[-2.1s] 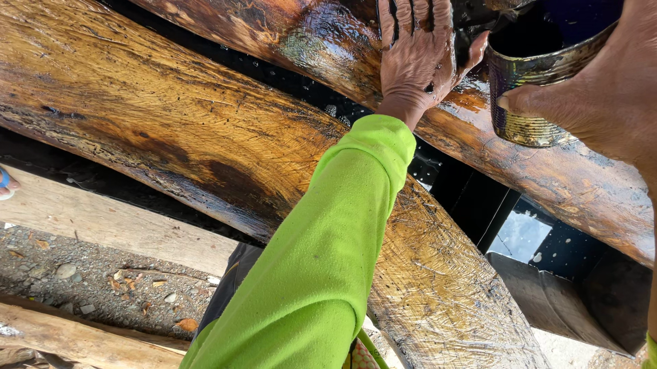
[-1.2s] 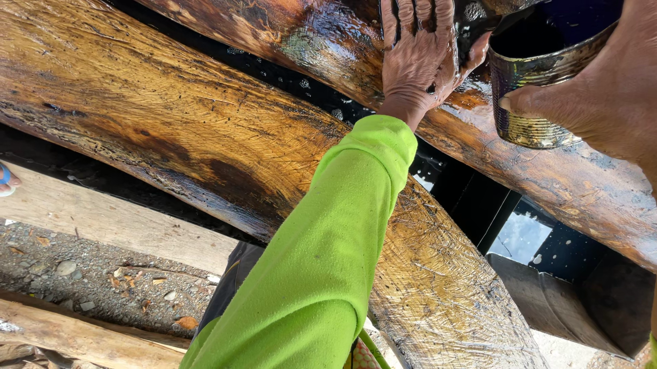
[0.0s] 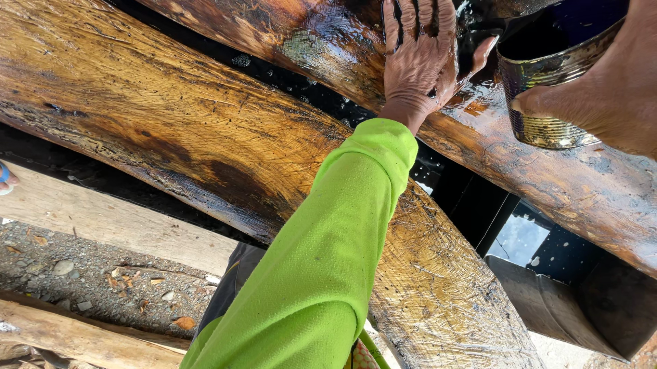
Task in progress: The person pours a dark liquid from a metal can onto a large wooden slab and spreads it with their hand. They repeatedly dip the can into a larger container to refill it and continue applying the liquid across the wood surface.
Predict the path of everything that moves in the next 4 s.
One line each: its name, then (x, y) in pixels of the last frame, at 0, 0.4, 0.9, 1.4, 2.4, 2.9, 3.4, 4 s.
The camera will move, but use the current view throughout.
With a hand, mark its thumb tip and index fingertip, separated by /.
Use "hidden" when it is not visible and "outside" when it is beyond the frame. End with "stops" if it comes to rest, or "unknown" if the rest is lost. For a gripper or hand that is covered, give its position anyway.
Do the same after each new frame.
ribbed metal tin can: (556, 70) (554, 72) (560, 69) (562, 67) (534, 48) (534, 53) (487, 253) (429, 280)
left hand: (488, 37)/outside (473, 44)/outside (485, 45)/outside (461, 38)/outside (478, 37)/outside (450, 49)/outside (474, 44)/outside (476, 33)/outside
right hand: (518, 105)/(538, 48) (519, 110)/(536, 49) (520, 107)/(540, 53) (516, 102)/(546, 52) (527, 100)/(572, 62) (519, 95)/(582, 38) (452, 263)/(543, 263) (399, 287)/(469, 289)

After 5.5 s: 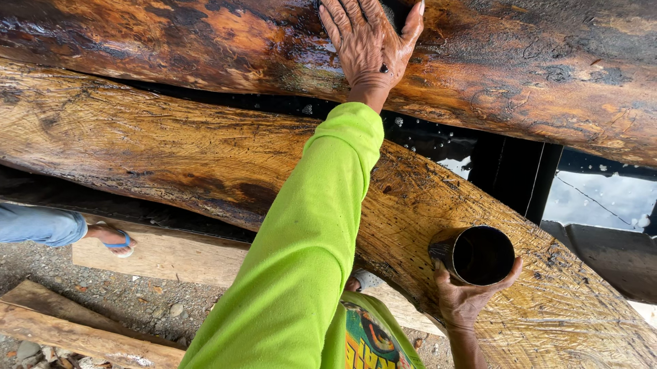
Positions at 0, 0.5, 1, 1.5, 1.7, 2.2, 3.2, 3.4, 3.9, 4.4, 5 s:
ribbed metal tin can: (473, 255) (474, 257) (475, 255) (474, 256) (474, 255) (475, 255) (473, 244) (472, 240) (476, 246) stops
left hand: (419, 9)/outside (420, 9)/outside (421, 12)/outside (421, 12)/outside (420, 11)/outside (419, 11)/outside (374, 27)/outside (264, 138)/(246, 106) (247, 195)/(233, 169) (269, 144)/(262, 136) (318, 181)/(308, 151)
right hand: (442, 268)/(521, 267) (442, 267)/(521, 268) (443, 266)/(522, 267) (442, 266)/(522, 267) (443, 267)/(523, 265) (443, 266)/(522, 267) (444, 253)/(524, 247) (437, 247)/(522, 240) (441, 249)/(534, 242) (444, 256)/(533, 253) (441, 254)/(524, 256)

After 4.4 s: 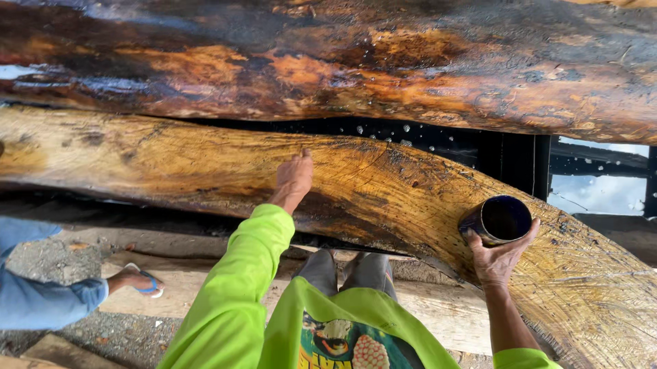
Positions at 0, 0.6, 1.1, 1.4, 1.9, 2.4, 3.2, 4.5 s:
ribbed metal tin can: (497, 221) (495, 222) (524, 183) (522, 162) (492, 159) (459, 157) (481, 150) (480, 29)
left hand: (310, 157)/(302, 153) (355, 181)/(343, 159) (353, 203)/(327, 180) (349, 209)/(325, 181) (345, 216)/(324, 186) (346, 219)/(325, 189) (347, 216)/(325, 187) (357, 205)/(333, 175)
right hand: (469, 230)/(542, 218) (466, 233)/(535, 223) (497, 200)/(552, 178) (505, 169)/(545, 151) (474, 165)/(513, 142) (459, 170)/(482, 138) (472, 172)/(500, 130) (467, 71)/outside

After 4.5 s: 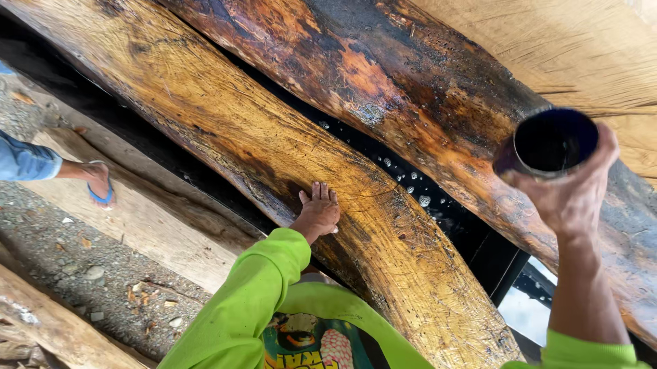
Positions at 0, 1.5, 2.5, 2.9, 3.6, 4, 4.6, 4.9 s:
ribbed metal tin can: (547, 147) (507, 44) (465, 70) (436, 170) (353, 216) (324, 204) (325, 203) (318, 201)
left hand: (340, 227)/(333, 186) (347, 208)/(336, 185) (349, 205)/(336, 184) (348, 208)/(338, 186) (322, 218)/(300, 181) (309, 209)/(288, 173) (302, 208)/(283, 181) (301, 209)/(278, 182)
right hand: (511, 173)/(601, 131) (477, 76)/outside (454, 111)/(497, 34) (421, 198)/(462, 140) (355, 245)/(362, 190) (333, 234)/(329, 178) (333, 233)/(332, 176) (327, 229)/(323, 173)

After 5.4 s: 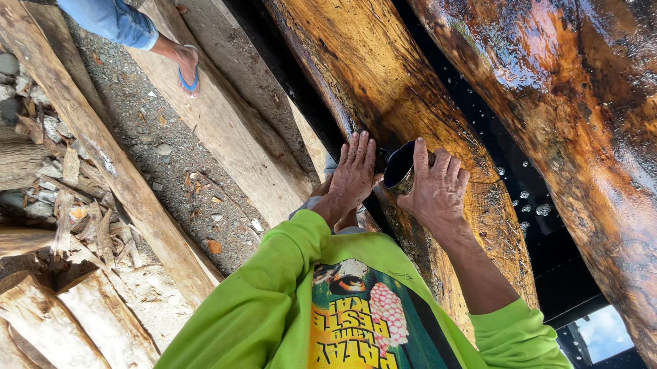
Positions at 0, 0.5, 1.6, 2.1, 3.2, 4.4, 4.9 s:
ribbed metal tin can: (407, 167) (406, 169) (425, 176) (463, 213) (502, 239) (518, 231) (537, 276)
left hand: (389, 171)/(373, 134) (387, 173)/(375, 137) (389, 176)/(374, 140) (388, 178)/(372, 141) (452, 239)/(491, 214) (478, 232)/(486, 236) (508, 265)/(512, 264)
right hand: (406, 199)/(423, 139) (406, 200)/(422, 141) (420, 210)/(444, 150) (453, 245)/(485, 188) (470, 259)/(554, 238) (408, 321)/(468, 321) (399, 332)/(455, 329)

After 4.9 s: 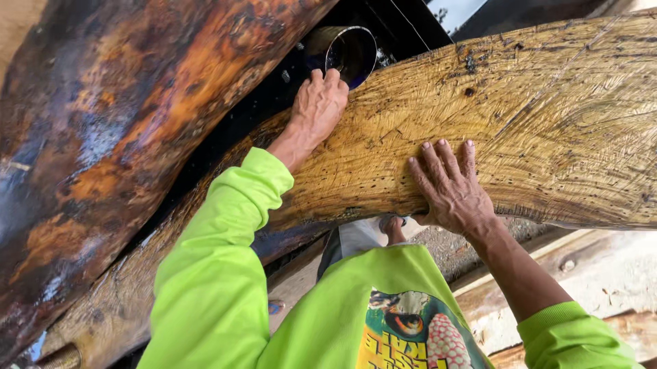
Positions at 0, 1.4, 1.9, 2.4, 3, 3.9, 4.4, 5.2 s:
ribbed metal tin can: (343, 55) (311, 53) (334, 46) (358, 56) (447, 244) outside outside outside
left hand: (333, 95)/(333, 88) (309, 60)/(302, 74) (314, 72)/(318, 72) (343, 102)/(338, 105) (453, 276)/(444, 273) outside outside outside
right hand: (413, 225)/(410, 158) (412, 234)/(404, 167) (413, 230)/(405, 162) (408, 216)/(402, 154) (536, 232)/(539, 183) outside outside outside/(623, 192)

